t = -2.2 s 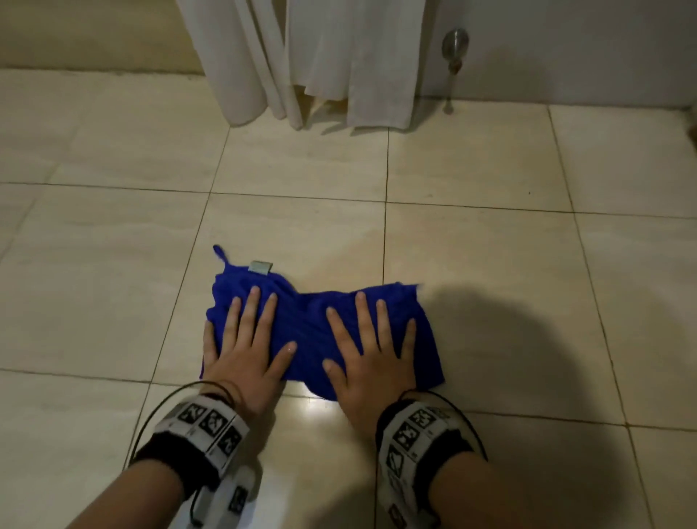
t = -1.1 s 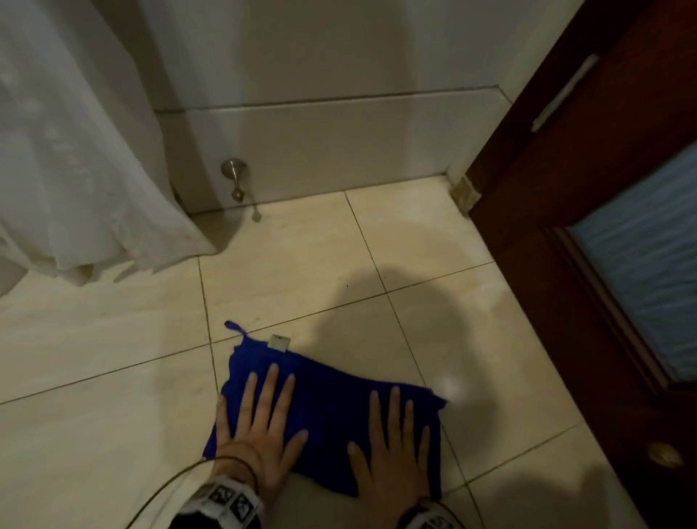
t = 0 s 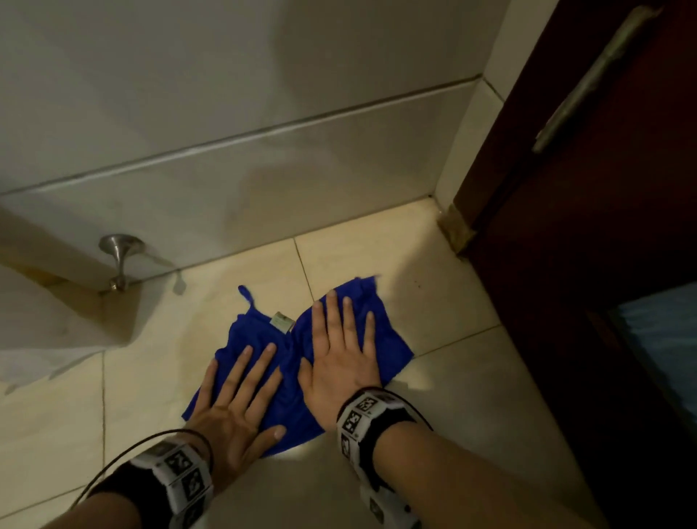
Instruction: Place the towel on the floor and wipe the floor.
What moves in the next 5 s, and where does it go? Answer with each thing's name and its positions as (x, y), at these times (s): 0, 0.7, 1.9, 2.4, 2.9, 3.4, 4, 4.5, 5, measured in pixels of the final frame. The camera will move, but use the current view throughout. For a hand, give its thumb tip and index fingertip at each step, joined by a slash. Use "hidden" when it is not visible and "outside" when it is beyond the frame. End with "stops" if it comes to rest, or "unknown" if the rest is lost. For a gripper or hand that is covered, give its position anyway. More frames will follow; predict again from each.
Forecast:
blue towel: (292, 371) (297, 363) (296, 523) (313, 518) (375, 418) (463, 348) (318, 308) (201, 357) (253, 418)
left hand: (281, 420)/(271, 377) (265, 407)/(254, 349) (259, 487)/(259, 505) (285, 512)/(296, 435) (359, 467)/(362, 384) (445, 384)/(453, 317) (315, 351)/(304, 282) (204, 419)/(178, 350) (252, 493)/(217, 398)
right hand: (306, 356)/(325, 303) (324, 372)/(360, 319) (319, 495)/(314, 473) (335, 514)/(329, 451) (361, 464)/(392, 395) (447, 368)/(489, 332) (298, 334)/(339, 286) (181, 397)/(215, 335) (227, 459)/(269, 393)

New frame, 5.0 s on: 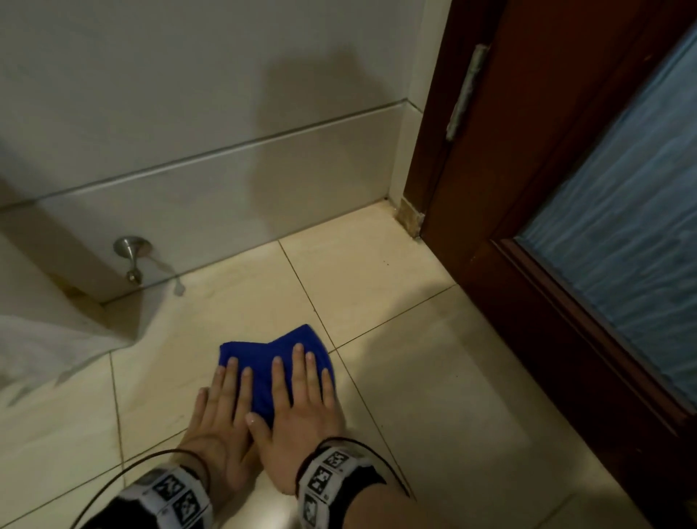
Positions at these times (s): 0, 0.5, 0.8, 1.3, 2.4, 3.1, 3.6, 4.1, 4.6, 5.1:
blue towel: (266, 376) (309, 391) (316, 369) (358, 263) (311, 245) (130, 325) (141, 412) (123, 441) outside outside
left hand: (273, 433)/(230, 367) (311, 461)/(282, 409) (322, 414)/(300, 350) (358, 289)/(345, 252) (312, 277)/(300, 238) (122, 363)/(103, 317) (139, 471)/(125, 428) (113, 506)/(101, 464) outside outside
right hand: (246, 411)/(276, 357) (294, 416)/(324, 378) (297, 389)/(332, 344) (343, 272)/(370, 246) (290, 257)/(326, 228) (107, 351)/(150, 297) (108, 463)/(154, 389) (103, 496)/(152, 439) outside/(3, 446) outside

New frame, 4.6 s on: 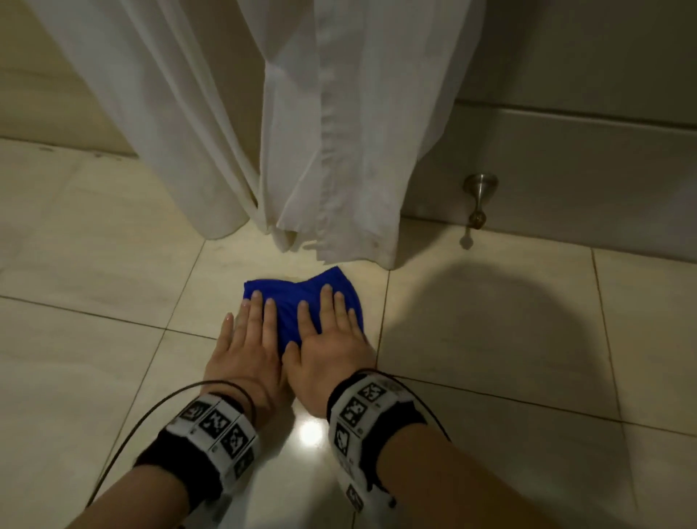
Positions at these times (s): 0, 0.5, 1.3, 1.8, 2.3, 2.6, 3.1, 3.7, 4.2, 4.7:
blue towel: (290, 314) (260, 402) (279, 245) (328, 254) (412, 277) (459, 289) (560, 319) (564, 297) (572, 274) (533, 354)
left hand: (298, 342)/(268, 292) (256, 442)/(235, 395) (285, 287)/(258, 235) (329, 276)/(320, 229) (395, 299)/(384, 250) (451, 318)/(438, 260) (560, 349)/(539, 288) (561, 332)/(546, 273) (559, 308)/(552, 255) (549, 404)/(517, 329)
right hand: (291, 340)/(306, 295) (244, 453)/(275, 391) (265, 270)/(289, 240) (315, 261)/(339, 236) (400, 295)/(421, 265) (454, 315)/(475, 278) (559, 348)/(579, 312) (567, 322)/(587, 289) (564, 303)/(593, 266) (527, 387)/(561, 336)

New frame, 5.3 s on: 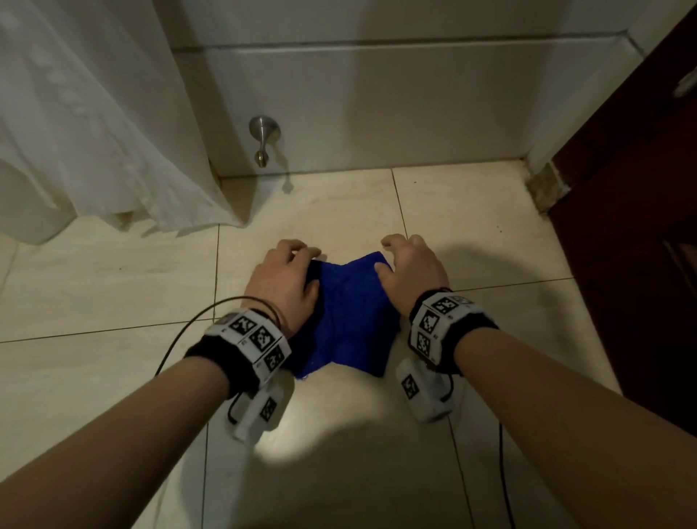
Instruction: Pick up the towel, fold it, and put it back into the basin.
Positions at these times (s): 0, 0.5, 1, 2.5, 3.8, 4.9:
left hand: (314, 284)/(315, 255) (312, 281)/(313, 271) (307, 304)/(311, 291) unknown
right hand: (381, 261)/(384, 241) (376, 269)/(379, 262) (398, 305)/(402, 266) unknown

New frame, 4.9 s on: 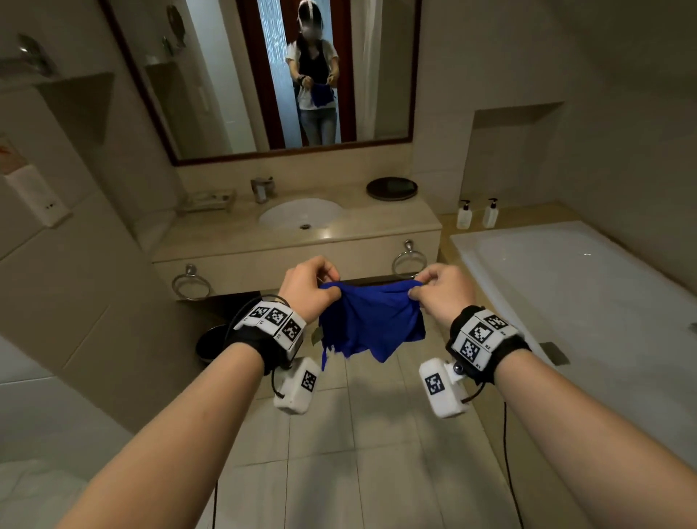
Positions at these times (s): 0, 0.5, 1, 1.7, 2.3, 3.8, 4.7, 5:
blue towel: (372, 317) (360, 236) (349, 195) (369, 200) (369, 208) (362, 190) (359, 180) (365, 179)
left hand: (335, 295)/(338, 285) (335, 217)/(337, 210) (332, 185)/(335, 178) (354, 195)/(356, 190) (358, 209)/(360, 208) (362, 174)/(364, 177) (351, 148)/(352, 153) (343, 149)/(345, 153)
right hand: (412, 296)/(414, 291) (388, 215)/(388, 210) (373, 187)/(372, 183) (385, 194)/(385, 193) (374, 204)/(378, 204) (366, 181)/(370, 181) (385, 197)/(386, 200) (397, 184)/(398, 187)

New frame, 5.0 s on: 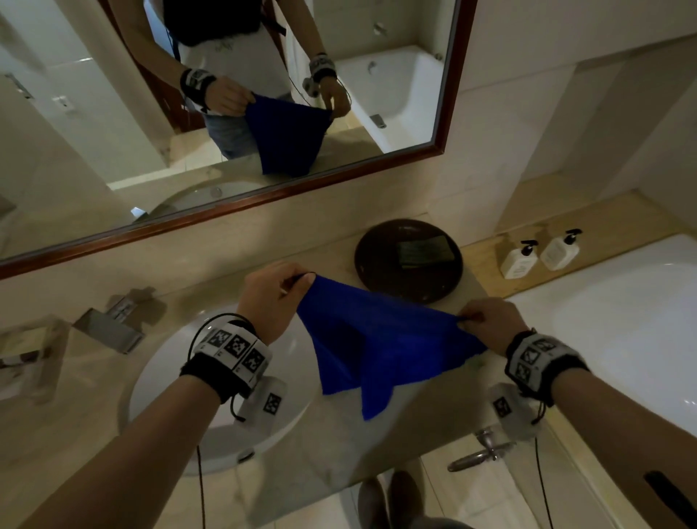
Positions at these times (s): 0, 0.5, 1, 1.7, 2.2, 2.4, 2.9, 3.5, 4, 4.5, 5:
blue towel: (381, 340) (407, 276) (411, 381) (432, 453) (422, 425) (416, 423) (402, 405) (403, 402) (398, 404) (401, 408) (417, 402)
left hand: (307, 273)/(314, 280) (301, 232)/(306, 237) (326, 401)/(324, 411) outside (323, 469)/(336, 475) (314, 434)/(324, 442) (304, 400)/(307, 402) (323, 475)/(320, 476) (329, 476)/(308, 521) (328, 492)/(320, 493) (346, 459)/(343, 456)
right hand: (459, 323)/(458, 322) (516, 243)/(526, 246) (522, 406)/(522, 403) (551, 471)/(546, 471) (525, 410)/(516, 408) (500, 371)/(500, 372) (465, 341)/(469, 343) (457, 370)/(469, 365) (489, 413)/(475, 402) (499, 418)/(492, 409) (351, 391)/(316, 407)

